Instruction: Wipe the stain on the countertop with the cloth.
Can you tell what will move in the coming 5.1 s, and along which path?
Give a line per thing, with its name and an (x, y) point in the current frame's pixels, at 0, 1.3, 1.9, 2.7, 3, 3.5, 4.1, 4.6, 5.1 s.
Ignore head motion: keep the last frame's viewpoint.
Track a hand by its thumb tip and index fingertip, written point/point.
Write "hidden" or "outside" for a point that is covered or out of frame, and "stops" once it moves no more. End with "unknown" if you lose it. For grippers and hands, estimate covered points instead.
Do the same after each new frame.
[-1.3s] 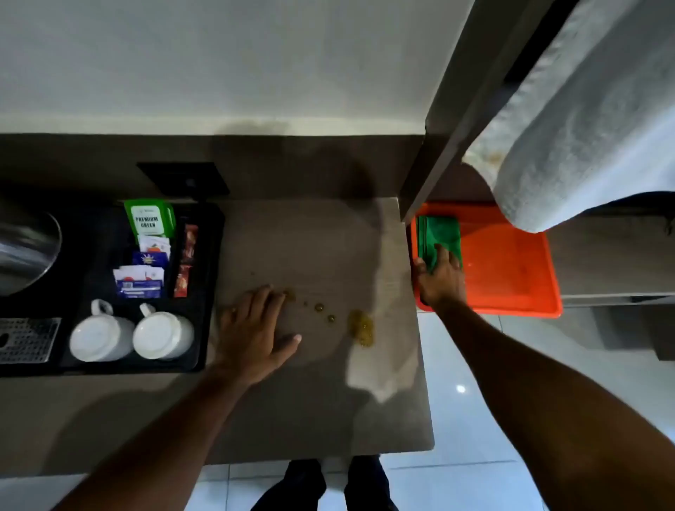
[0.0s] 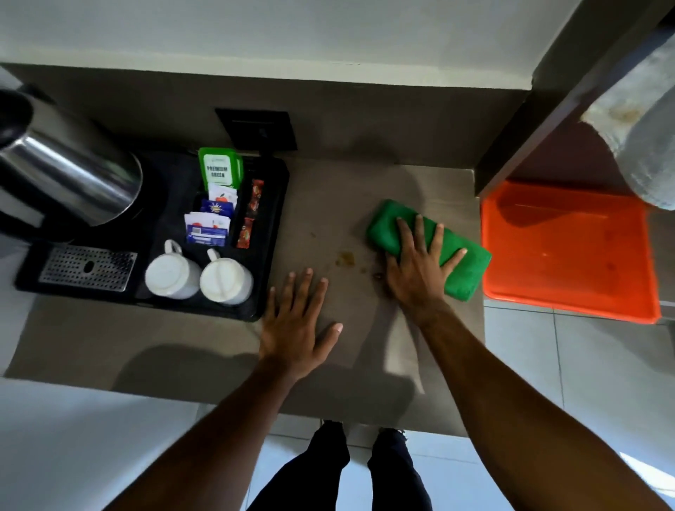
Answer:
green cloth: (429, 250) (431, 295) (384, 317) (360, 223) (393, 339) (397, 374) (409, 203) (403, 376) (404, 381)
left hand: (336, 324)/(319, 280) (333, 330)/(319, 287) (341, 346)/(336, 304) (328, 328)/(311, 294) (298, 387)/(290, 335) (300, 385)/(293, 335) (303, 385)/(295, 333) (324, 372)/(312, 326) (422, 278)/(392, 205)
right hand: (388, 259)/(401, 226) (401, 311)/(399, 278) (347, 337)/(345, 305) (324, 239)/(326, 213) (358, 367)/(352, 332) (360, 398)/(361, 357) (376, 217)/(374, 192) (352, 429)/(364, 361) (385, 453)/(382, 422)

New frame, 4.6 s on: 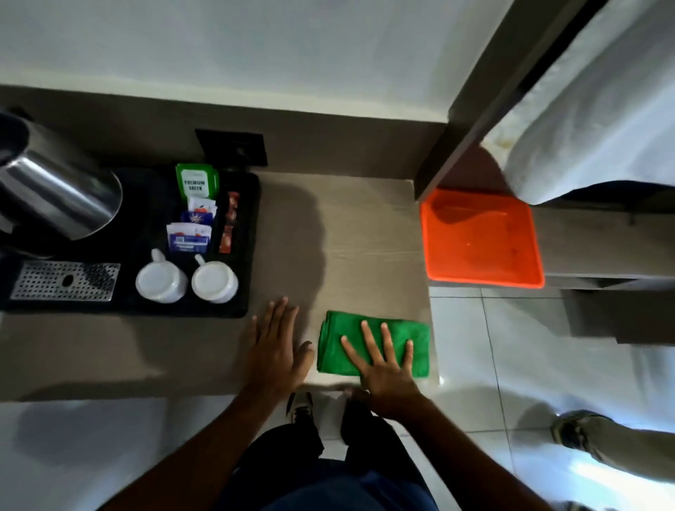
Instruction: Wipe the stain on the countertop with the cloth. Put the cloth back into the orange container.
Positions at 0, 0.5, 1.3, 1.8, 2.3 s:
green cloth: (373, 346) (374, 351) (386, 332) (451, 236) (458, 235)
left hand: (311, 348)/(295, 315) (385, 261)/(358, 209) (395, 238)/(374, 191) (427, 191)/(412, 137) (413, 199)/(393, 149)
right hand: (336, 394)/(341, 339) (365, 409)/(359, 387) (376, 330)/(367, 319) (474, 239)/(461, 222) (475, 229)/(472, 221)

